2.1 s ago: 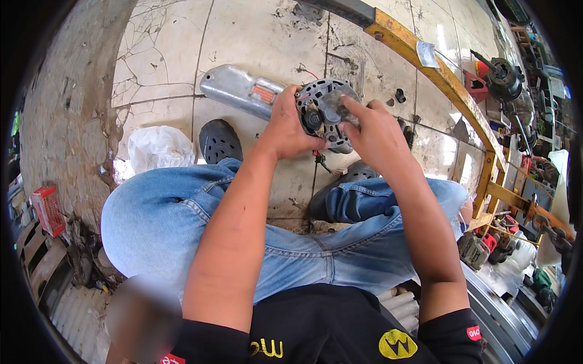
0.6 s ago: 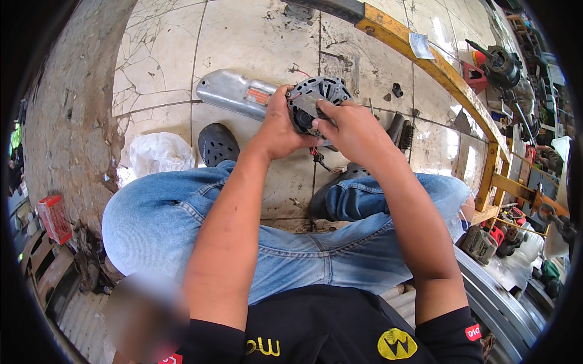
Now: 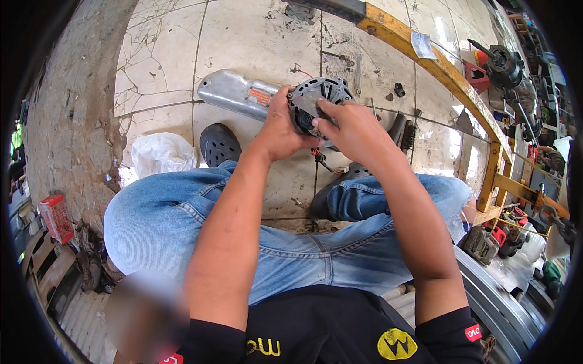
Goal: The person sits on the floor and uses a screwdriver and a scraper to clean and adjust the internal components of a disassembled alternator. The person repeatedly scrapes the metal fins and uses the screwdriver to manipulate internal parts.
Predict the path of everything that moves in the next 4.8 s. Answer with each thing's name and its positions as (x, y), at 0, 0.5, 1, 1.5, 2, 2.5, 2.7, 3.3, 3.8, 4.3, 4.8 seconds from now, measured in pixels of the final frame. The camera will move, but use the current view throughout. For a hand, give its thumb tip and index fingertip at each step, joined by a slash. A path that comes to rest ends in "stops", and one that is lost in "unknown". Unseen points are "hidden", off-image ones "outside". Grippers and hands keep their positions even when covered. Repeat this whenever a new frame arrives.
wide metal scraper: (316, 106) (313, 104) (316, 110) (315, 103) (316, 108) (318, 106) (317, 105) (317, 102) (327, 109) (322, 111) (323, 106)
right hand: (318, 124)/(325, 115) (316, 119)/(326, 114) (319, 124)/(328, 120) (319, 118)/(330, 114) (322, 123)/(330, 116) (323, 124)/(333, 118) (320, 121)/(329, 116) (324, 113)/(330, 106) (344, 122)/(339, 110) (337, 128)/(335, 109) (336, 122)/(335, 105)

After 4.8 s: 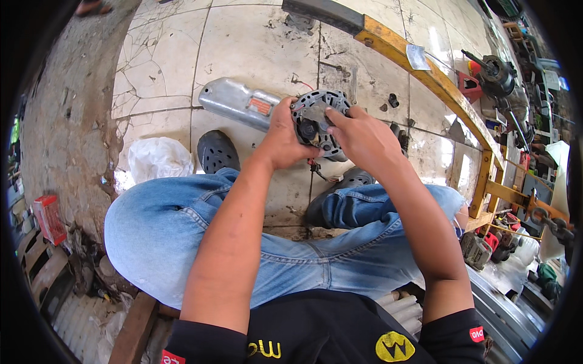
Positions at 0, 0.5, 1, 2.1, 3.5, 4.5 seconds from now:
wide metal scraper: (321, 116) (346, 107) (331, 118) (321, 119) (313, 119) (375, 152)
left hand: (321, 154)/(296, 99) (319, 152)/(293, 96) (321, 152)/(292, 95) (320, 154)/(293, 99) (323, 150)/(302, 101) (310, 158)/(283, 100)
right hand: (333, 132)/(332, 115) (354, 112)/(358, 97) (345, 130)/(347, 104) (338, 132)/(331, 110) (316, 129)/(323, 129) (384, 146)/(390, 141)

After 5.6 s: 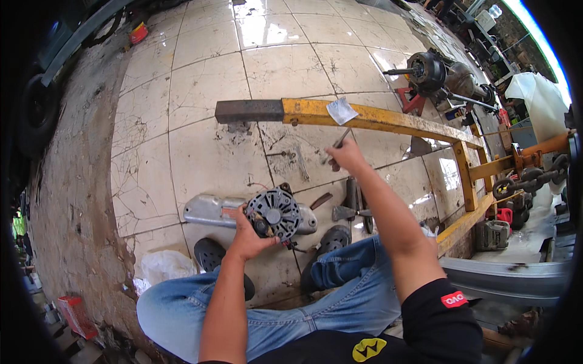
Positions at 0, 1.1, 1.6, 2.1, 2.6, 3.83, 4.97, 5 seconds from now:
thin gray screwdriver-like tool: (337, 145) (292, 172) (284, 179) (285, 175) (291, 162) (299, 175) (326, 189) (327, 192)
left hand: (278, 240)/(245, 203) (277, 233)/(242, 197) (277, 236)/(241, 198) (279, 237)/(248, 199) (278, 236)/(241, 198) (276, 242)/(243, 199) (252, 243)/(245, 188) (250, 243)/(247, 187)
right hand: (326, 148)/(330, 151) (277, 183)/(277, 181) (269, 197)/(271, 195) (268, 191)/(271, 191) (275, 176)/(278, 176) (282, 180)/(289, 187) (309, 193)/(303, 194) (312, 195)/(306, 195)

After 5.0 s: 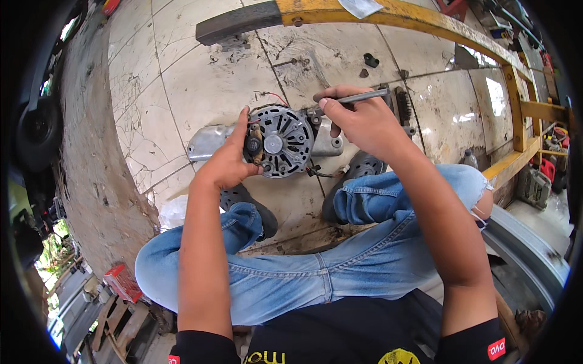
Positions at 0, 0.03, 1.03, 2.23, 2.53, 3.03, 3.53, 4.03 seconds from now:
silver vented alternator: (278, 141) (278, 142) (274, 138) (286, 140) (286, 140) (290, 139) stops
thin gray screwdriver-like tool: (351, 98) (354, 103) (317, 137) (300, 84) (299, 89) (306, 91) (301, 88) (304, 94)
left hand: (262, 173)/(247, 106) (259, 172)/(249, 105) (273, 177)/(246, 101) (286, 177)/(251, 107) (287, 177)/(252, 106) (287, 177)/(256, 106) stops
right hand: (323, 105)/(318, 106) (327, 107)/(322, 107) (302, 137)/(295, 130) (283, 100)/(298, 104) (284, 105)/(299, 109) (288, 114)/(296, 111) (286, 112)/(292, 106) (291, 118)/(296, 114)

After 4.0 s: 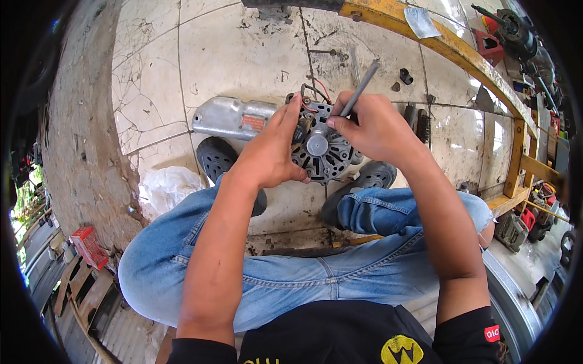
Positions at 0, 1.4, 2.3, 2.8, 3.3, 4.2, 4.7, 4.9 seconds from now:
thin gray screwdriver-like tool: (353, 100) (359, 93) (368, 104) (385, 103) (391, 103) (378, 93) (406, 89) (375, 94)
right hand: (333, 122)/(337, 118) (339, 113)/(346, 110) (336, 116)/(340, 114) (353, 112)/(356, 114) (363, 115)/(365, 115) (361, 98)/(362, 101) (380, 92)/(380, 95) (345, 105)/(346, 105)

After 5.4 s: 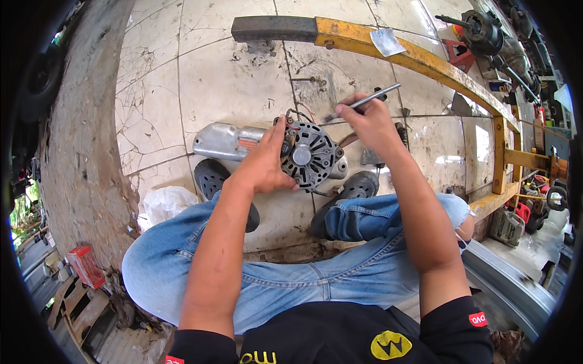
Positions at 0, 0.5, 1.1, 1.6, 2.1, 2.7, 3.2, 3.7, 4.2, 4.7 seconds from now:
silver vented alternator: (306, 156) (307, 156) (306, 156) (305, 156) (307, 154) (304, 156) (294, 154) (296, 156) (302, 155) (303, 155)
wide metal scraper: (371, 157) (371, 157) (371, 157) (371, 157) (371, 157) (371, 157) (372, 156) (373, 134) (365, 128) (353, 139)
thin gray screwdriver-like tool: (363, 101) (351, 104) (358, 101) (345, 115) (382, 103) (370, 124) (354, 139) (354, 139) hidden hidden
left hand: (294, 190)/(279, 116) (293, 189)/(282, 116) (292, 189)/(281, 116) (292, 190)/(277, 118) (294, 187)/(278, 115) (300, 191)/(271, 119) (285, 178)/(276, 114) (281, 178)/(283, 120) (302, 179)/(287, 119) (304, 178)/(287, 120)
right hand: (336, 110)/(337, 114) (325, 113)/(327, 114) (330, 106)/(335, 106) (323, 121)/(325, 122) (350, 104)/(350, 109) (357, 135)/(368, 126) (374, 155)/(376, 147) (375, 143)/(374, 135) (345, 135)/(348, 108) (338, 146)/(346, 126)

